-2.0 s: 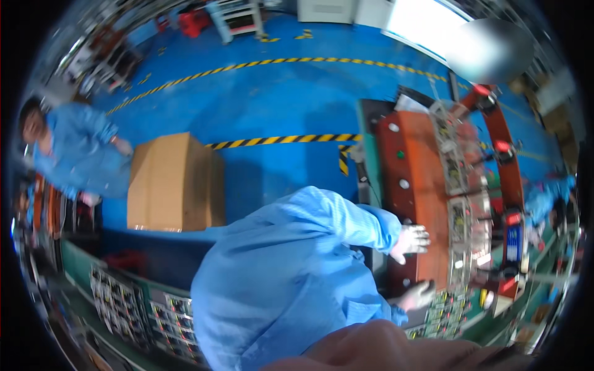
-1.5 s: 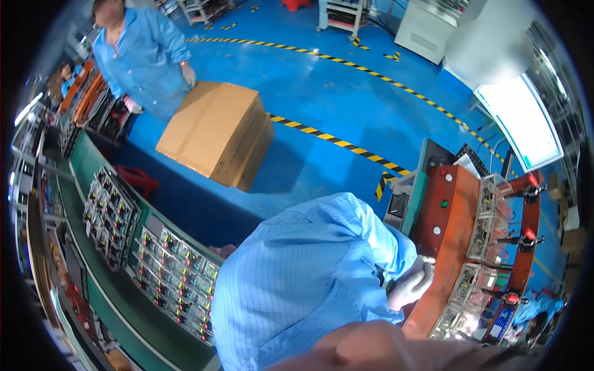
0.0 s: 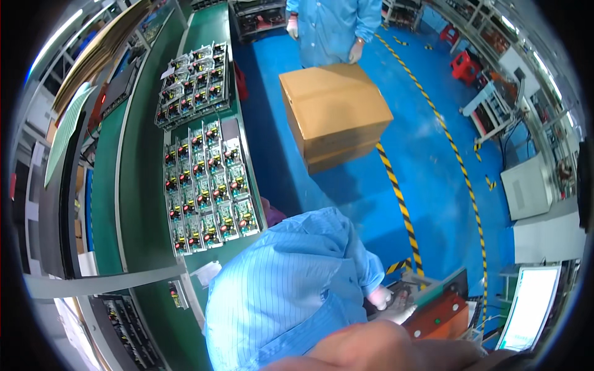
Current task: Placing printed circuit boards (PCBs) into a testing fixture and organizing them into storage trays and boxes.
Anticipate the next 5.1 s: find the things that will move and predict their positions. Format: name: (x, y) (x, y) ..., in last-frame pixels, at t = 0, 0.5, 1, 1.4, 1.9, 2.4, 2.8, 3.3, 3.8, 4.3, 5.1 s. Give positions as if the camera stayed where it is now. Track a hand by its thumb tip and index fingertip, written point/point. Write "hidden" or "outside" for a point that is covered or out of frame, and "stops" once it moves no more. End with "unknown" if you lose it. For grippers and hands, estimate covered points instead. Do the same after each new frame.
left hand: (384, 311)/(384, 310) (385, 290)/(388, 291) (377, 292)/(379, 291) (377, 295)/(378, 294) (369, 296)/(372, 294) (369, 294)/(368, 292) (375, 294)/(376, 291) (367, 295)/(371, 291) (369, 335)/(370, 333) (367, 356)/(374, 359) outside
right hand: (407, 302)/(411, 295) (416, 263)/(420, 257) (399, 267)/(401, 259) (392, 277)/(392, 269) (391, 281)/(390, 272) (392, 288)/(389, 277) (396, 292)/(394, 282) (392, 291)/(390, 284) (374, 350)/(378, 347) outside unknown

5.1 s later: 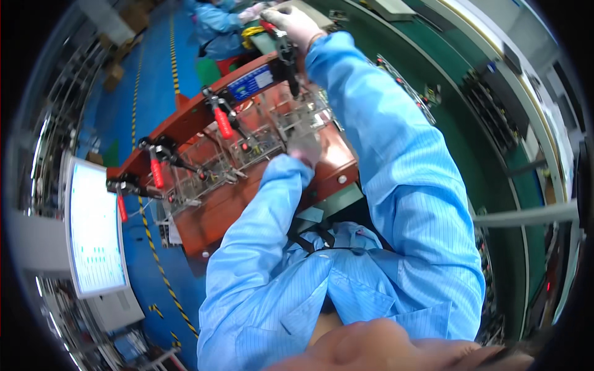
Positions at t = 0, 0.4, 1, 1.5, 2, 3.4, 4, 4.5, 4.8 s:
green circuit board in metal bracket: (313, 139) (326, 144) (399, 230) (451, 337) (439, 335) hidden hidden hidden (479, 338)
black foam sheet: (570, 213) (570, 213) (570, 213) (570, 213) (570, 213) (570, 213) (570, 213) (571, 213) (571, 226)
red-handled toggle clamp: (281, 46) (279, 66) stops
left hand: (314, 137)/(302, 122) (316, 151)/(310, 140) (399, 222)/(390, 216) (417, 233)/(410, 230) (372, 205)/(366, 206) (377, 212)/(375, 214) stops
right hand: (263, 16)/(267, 17) (346, 179)/(340, 176) (406, 231)/(409, 224) (452, 343)/(449, 344) (444, 341)/(439, 343) (569, 260)/(558, 262) unknown

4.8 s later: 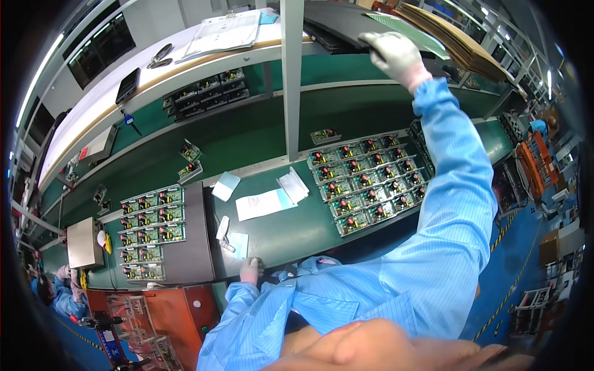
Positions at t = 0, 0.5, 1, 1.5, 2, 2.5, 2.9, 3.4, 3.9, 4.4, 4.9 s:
black foam sheet: (345, 26) (357, 29) (415, 46) (422, 224) (361, 241) (357, 212) (353, 199) (375, 177) (371, 179) stops
left hand: (255, 259)/(259, 261) (253, 258)/(258, 260) (256, 255)/(260, 257) (266, 222)/(284, 225) (274, 231)/(276, 220) (294, 231)/(287, 219) (307, 232)/(299, 224) (265, 243)/(270, 246) (255, 250)/(261, 255) stops
right hand: (374, 52)/(362, 36) (408, 39)/(402, 39) (497, 114)/(508, 97) (473, 298)/(472, 288) (430, 248)/(415, 243) (407, 260)/(393, 239) (389, 243)/(383, 238) (407, 205)/(405, 210) (399, 205)/(398, 212) (395, 206)/(391, 214) (387, 211)/(381, 220)

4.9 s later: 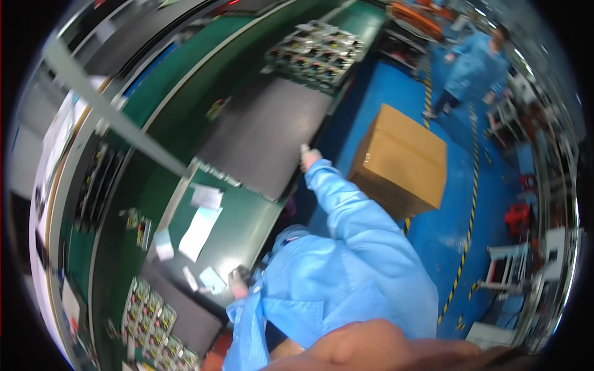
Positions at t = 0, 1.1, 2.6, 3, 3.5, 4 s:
black foam sheet: (265, 134) (246, 120) (246, 120) (246, 120) hidden hidden
green circuit board in metal bracket: hidden hidden (128, 215) (142, 203) (176, 310) (199, 331)
left hand: (235, 271)/(241, 269) (240, 278)/(242, 275) (239, 303)/(242, 301) (245, 306)/(247, 302) (242, 304)/(246, 303) (248, 324)/(248, 324)
right hand: (298, 145)/(300, 156) (274, 223)/(276, 229) (162, 280)/(164, 272) (141, 198)/(143, 187) (173, 292)/(172, 291) (193, 323)/(190, 318)

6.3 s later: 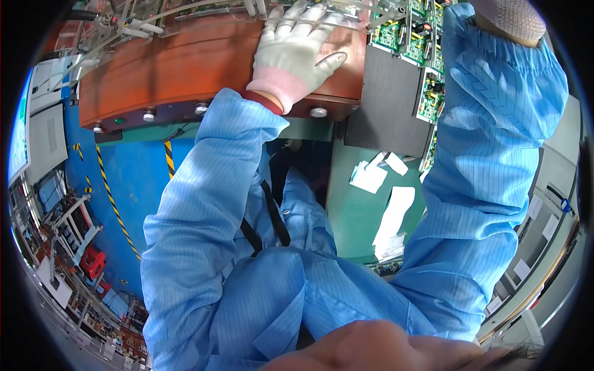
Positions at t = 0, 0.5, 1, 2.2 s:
left hand: (343, 53)/(340, 14) (342, 52)/(339, 14) (340, 58)/(332, 22) (359, 140)/(370, 135)

